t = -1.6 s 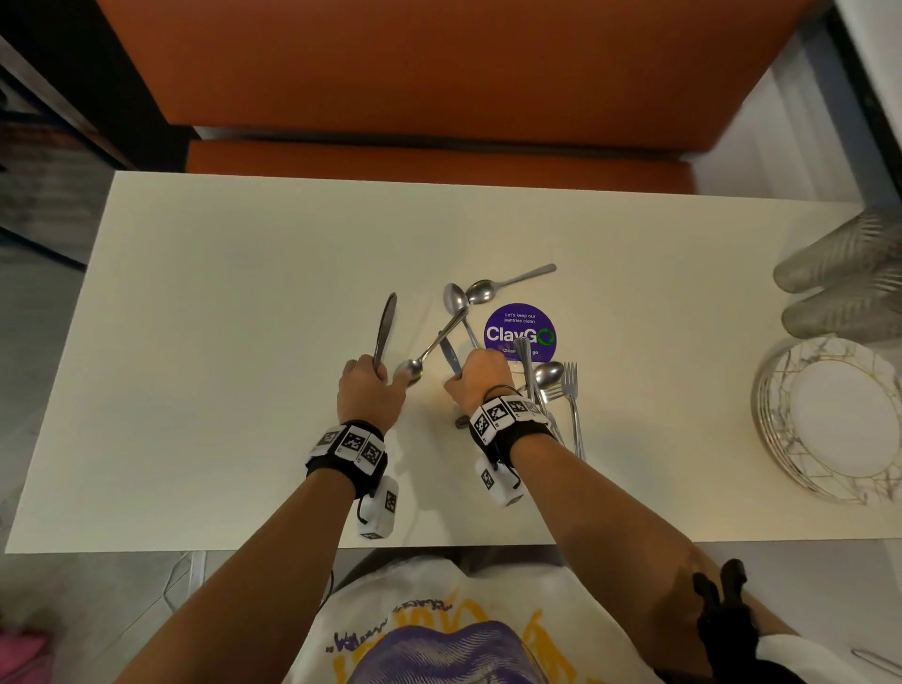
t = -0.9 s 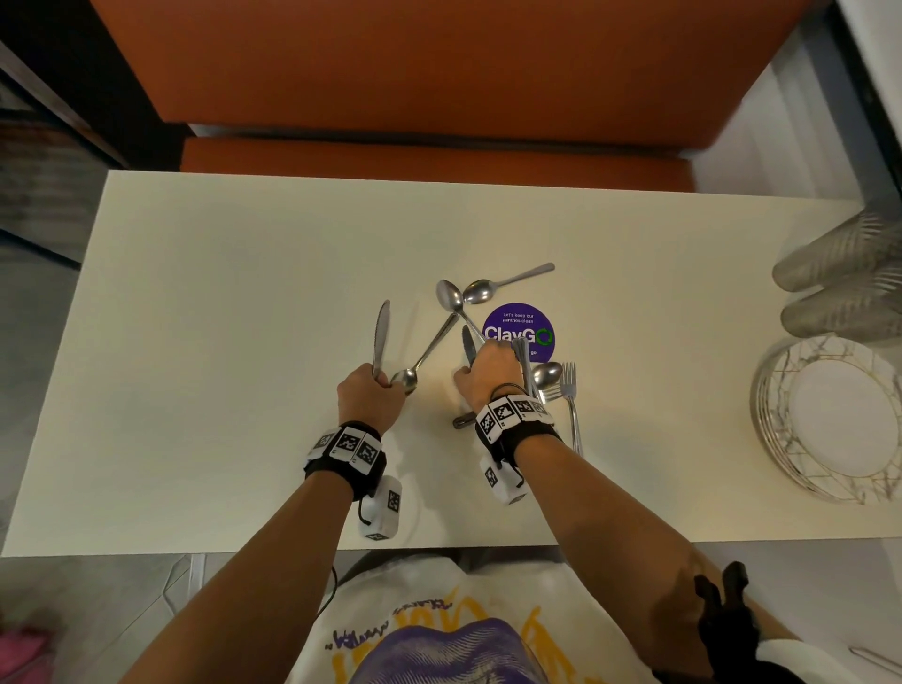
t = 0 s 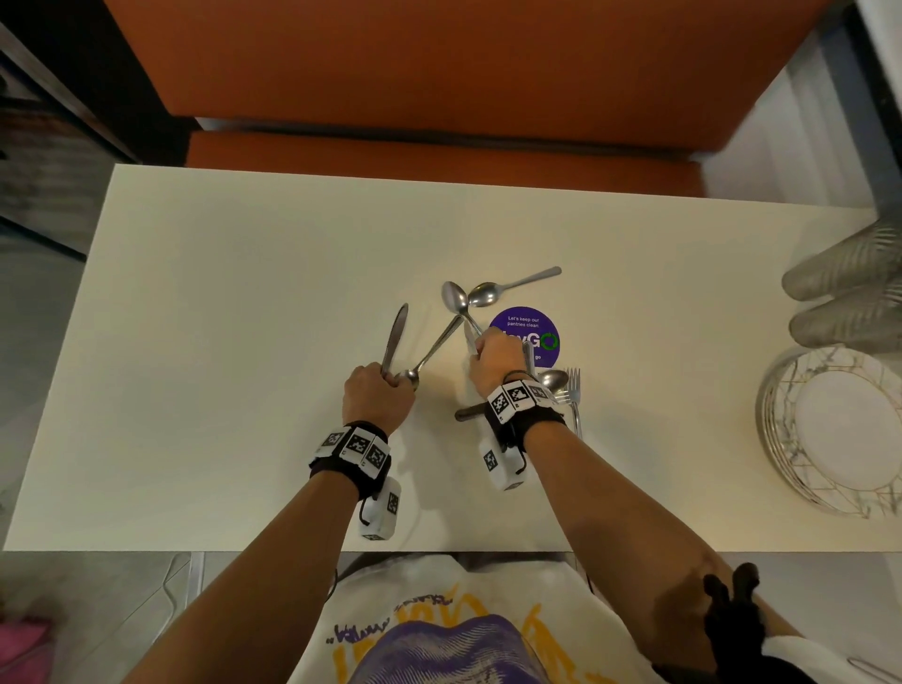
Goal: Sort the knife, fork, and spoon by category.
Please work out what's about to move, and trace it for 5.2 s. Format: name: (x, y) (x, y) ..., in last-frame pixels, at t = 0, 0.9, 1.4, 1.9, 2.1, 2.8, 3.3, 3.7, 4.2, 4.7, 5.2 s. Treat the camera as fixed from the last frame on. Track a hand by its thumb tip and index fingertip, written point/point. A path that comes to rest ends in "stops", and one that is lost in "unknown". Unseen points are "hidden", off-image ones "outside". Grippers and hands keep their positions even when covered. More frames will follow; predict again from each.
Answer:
silver table knives: (395, 341) (505, 323) (525, 348) (537, 357) (535, 364) (567, 319) (601, 295) (564, 295) (555, 299) (553, 299) (530, 313)
silver table knife: (471, 340) (495, 309) hidden hidden hidden hidden hidden hidden hidden hidden hidden
silver spoon: (509, 286) (509, 286) (509, 286) (509, 286) (509, 286) (509, 286) (509, 286) (509, 286) (509, 286) (509, 286) (491, 276)
left hand: (403, 375)/(392, 388) (475, 317)/(492, 343) (488, 341)/(492, 365) (495, 357)/(494, 378) (485, 359)/(497, 389) (510, 339)/(499, 333) (525, 316)/(529, 318) (493, 315)/(495, 310) (485, 318)/(488, 312) (486, 320)/(485, 306) (455, 296)/(464, 291)
right hand: (476, 358)/(485, 344) (506, 301)/(504, 301) (534, 292)/(538, 272) (545, 299)/(531, 291) (560, 292)/(546, 288) (612, 293)/(597, 287) (632, 310)/(624, 303) (595, 310)/(586, 310) (575, 330)/(574, 316) (581, 325)/(577, 307) (506, 285)/(496, 274)

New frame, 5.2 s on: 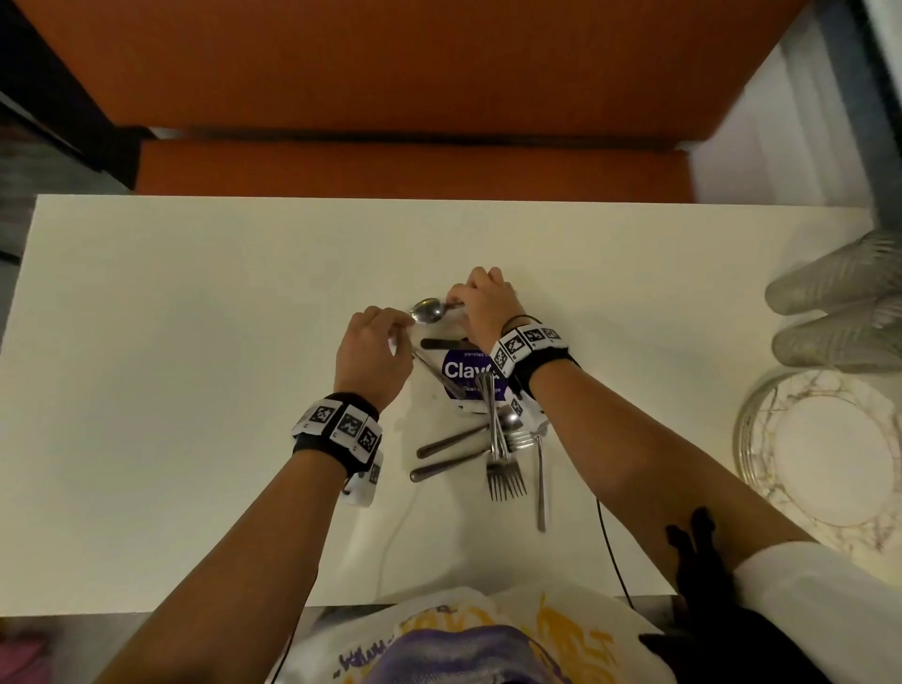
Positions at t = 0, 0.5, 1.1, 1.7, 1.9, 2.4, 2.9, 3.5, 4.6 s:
silver spoon: (443, 307) (472, 260) (384, 311) (336, 335) (326, 338) (355, 349) (316, 346) (303, 355) (408, 364)
silver spoon: (428, 364) (428, 364) (428, 364) (401, 354) (386, 353) (335, 388) hidden hidden hidden
silver spoon: (380, 394) (380, 394) (380, 394) (380, 394) (380, 394) (373, 401) (366, 408) (353, 406) (405, 376)
left hand: (401, 333)/(411, 327) (401, 326)/(415, 314) (361, 359)/(387, 358) (313, 374)/(336, 375) (315, 379)/(335, 377) (344, 382)/(362, 377) (299, 391)/(320, 389) (282, 402)/(305, 399) (384, 408)/(409, 411)
right hand: (463, 313)/(451, 301) (468, 265)/(471, 266) (411, 329)/(405, 331) (432, 378)/(436, 370) (406, 374)/(405, 371) (350, 400)/(346, 399) (385, 394)/(373, 392) (388, 393)/(371, 398) (423, 360)/(423, 356)

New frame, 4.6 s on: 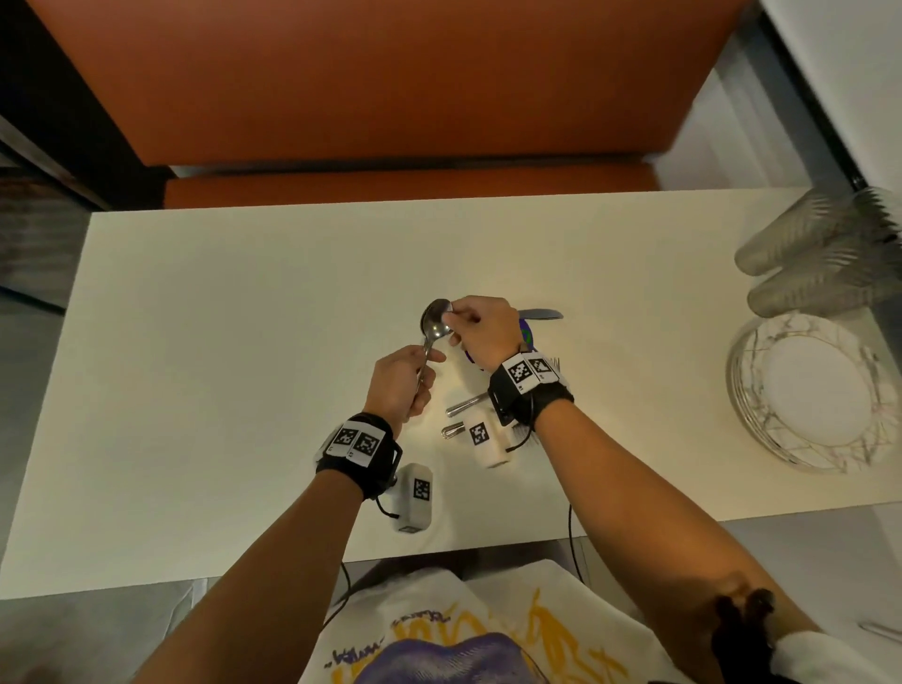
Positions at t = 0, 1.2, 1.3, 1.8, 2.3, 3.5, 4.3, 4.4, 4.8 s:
silver spoon: (430, 338) (492, 340) (494, 341) (495, 338) (513, 317) (519, 323) (515, 336) stops
silver spoon: (469, 403) (579, 374) (584, 375) (612, 360) (624, 316) hidden hidden hidden hidden
left hand: (418, 360)/(440, 363) (474, 358)/(491, 367) (475, 361)/(493, 370) (474, 352)/(492, 367) (496, 333)/(509, 348) (486, 329)/(489, 325) (484, 343)/(483, 335) (477, 342)/(479, 331) (473, 356)/(478, 351)
right hand: (450, 314)/(449, 314) (582, 358)/(577, 359) (585, 358)/(580, 361) (624, 338)/(611, 341) (589, 288)/(579, 284) (559, 315)/(555, 310) (550, 327)/(545, 327) (552, 326)/(550, 327) (536, 356)/(538, 354)

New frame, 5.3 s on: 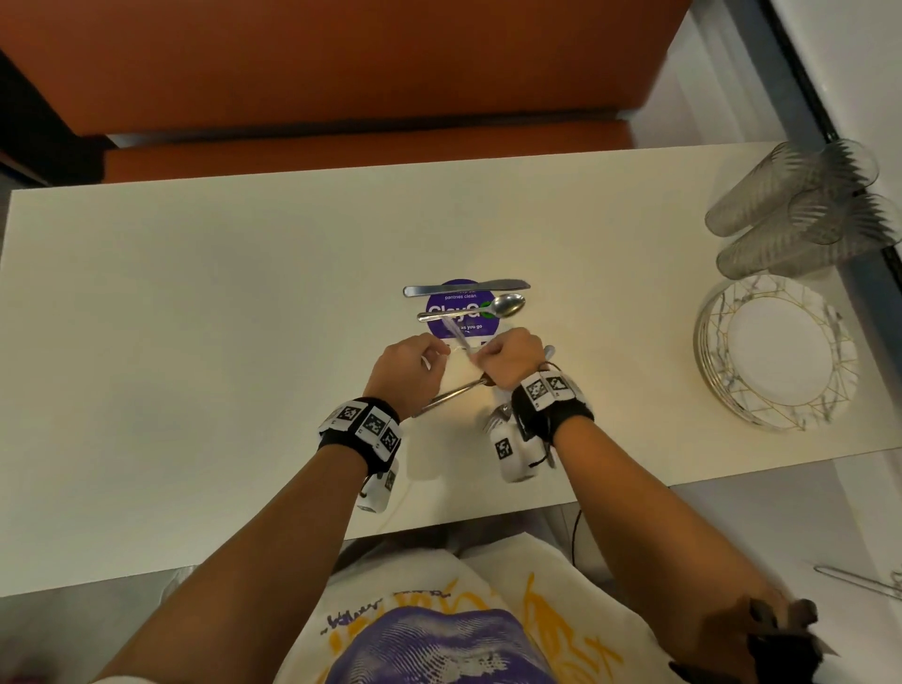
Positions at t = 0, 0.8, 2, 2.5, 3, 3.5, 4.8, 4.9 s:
silver fork: (464, 343) (461, 312) (404, 359) (424, 370) (437, 360) (453, 358) (452, 330) (447, 326)
silver fork: (455, 392) (455, 392) (465, 395) (450, 363) hidden hidden hidden hidden
silver fork: (533, 375) (533, 375) (533, 375) (533, 375) (533, 375) hidden (507, 387) (518, 363)
left hand: (442, 357)/(446, 354) (416, 332)/(408, 312) (399, 354)/(410, 340) (432, 355)/(437, 343) (435, 353)/(452, 338) (454, 348)/(469, 348) (452, 336)/(469, 343) (448, 329)/(464, 336)
right hand: (475, 355)/(484, 361) (481, 308)/(481, 311) (465, 385)/(470, 396) (455, 360)/(455, 363) (469, 321)/(473, 323) (483, 327)/(481, 328) (523, 376)/(510, 383) (522, 358)/(514, 362)

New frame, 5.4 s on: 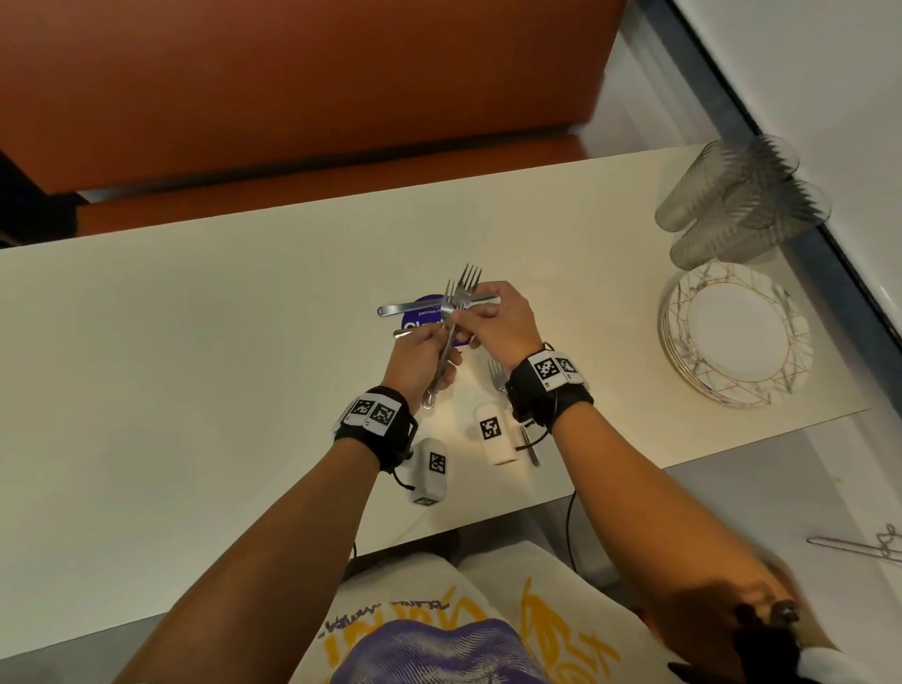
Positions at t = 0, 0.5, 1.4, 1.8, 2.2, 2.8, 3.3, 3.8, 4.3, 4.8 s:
silver fork: (441, 346) (441, 348) (465, 332) (473, 329) (461, 328) (448, 331) (460, 357) (464, 347) (471, 343) (467, 337)
silver fork: (512, 410) (512, 410) (512, 410) (512, 410) (512, 410) (512, 368) (491, 342) hidden hidden hidden
left hand: (443, 334)/(459, 343) (443, 332)/(460, 340) (457, 337)/(476, 351) (470, 339)/(484, 350) (452, 339)/(467, 352) (441, 351)/(456, 361) (465, 343)/(482, 353) (461, 342)/(480, 350) (442, 365)/(444, 356) (437, 346)/(438, 341)
right hand: (457, 311)/(472, 296) (463, 303)/(471, 308) (489, 306)/(489, 304) (495, 304)/(496, 308) (509, 336)/(504, 332) (493, 347)/(499, 340) (477, 316)/(488, 307) (474, 316)/(485, 309) (487, 339)/(493, 338) (476, 334)/(492, 336)

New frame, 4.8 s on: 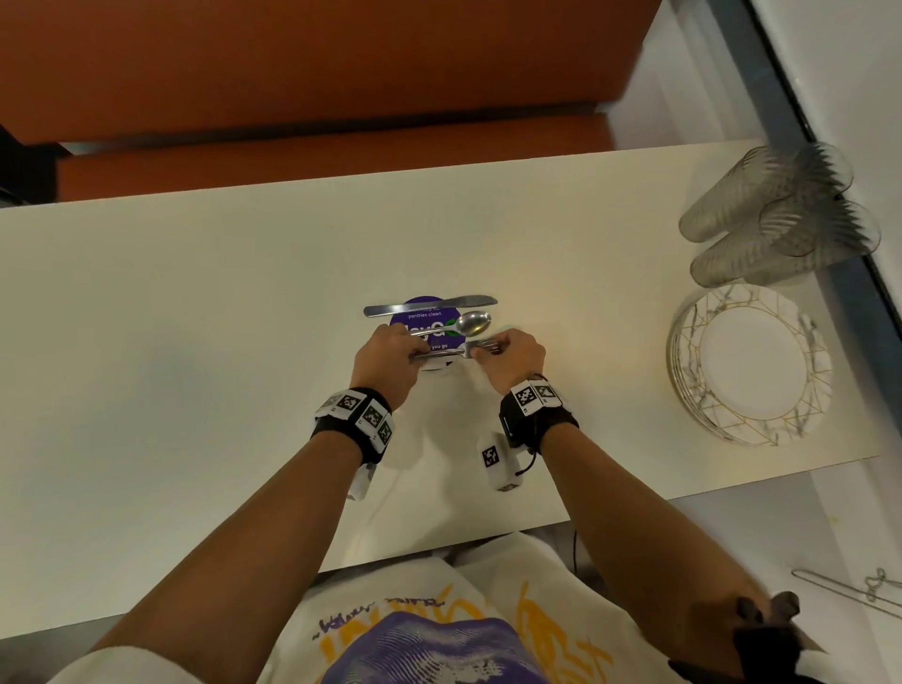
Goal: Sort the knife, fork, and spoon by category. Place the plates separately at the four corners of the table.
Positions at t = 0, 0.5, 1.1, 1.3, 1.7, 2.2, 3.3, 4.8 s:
silver fork: (457, 351) (456, 352) (459, 353) (480, 349) stops
stack of marble-patterned plates: (750, 364) (750, 364) (750, 364) (750, 364) (750, 364) (744, 361) (520, 273) (396, 220)
left hand: (424, 355)/(427, 349) (423, 357)/(427, 349) (431, 351)/(437, 340) (480, 335)/(490, 333) (651, 321)/(655, 318) (706, 341)/(663, 319) (425, 245)/(453, 252) (305, 225)/(312, 226)
right hand: (468, 345)/(485, 348) (487, 344)/(493, 342) (507, 338)/(512, 343) (565, 353)/(555, 346) (757, 336)/(749, 329) (793, 353)/(813, 339) (598, 264)/(621, 252) (614, 251)/(611, 253)

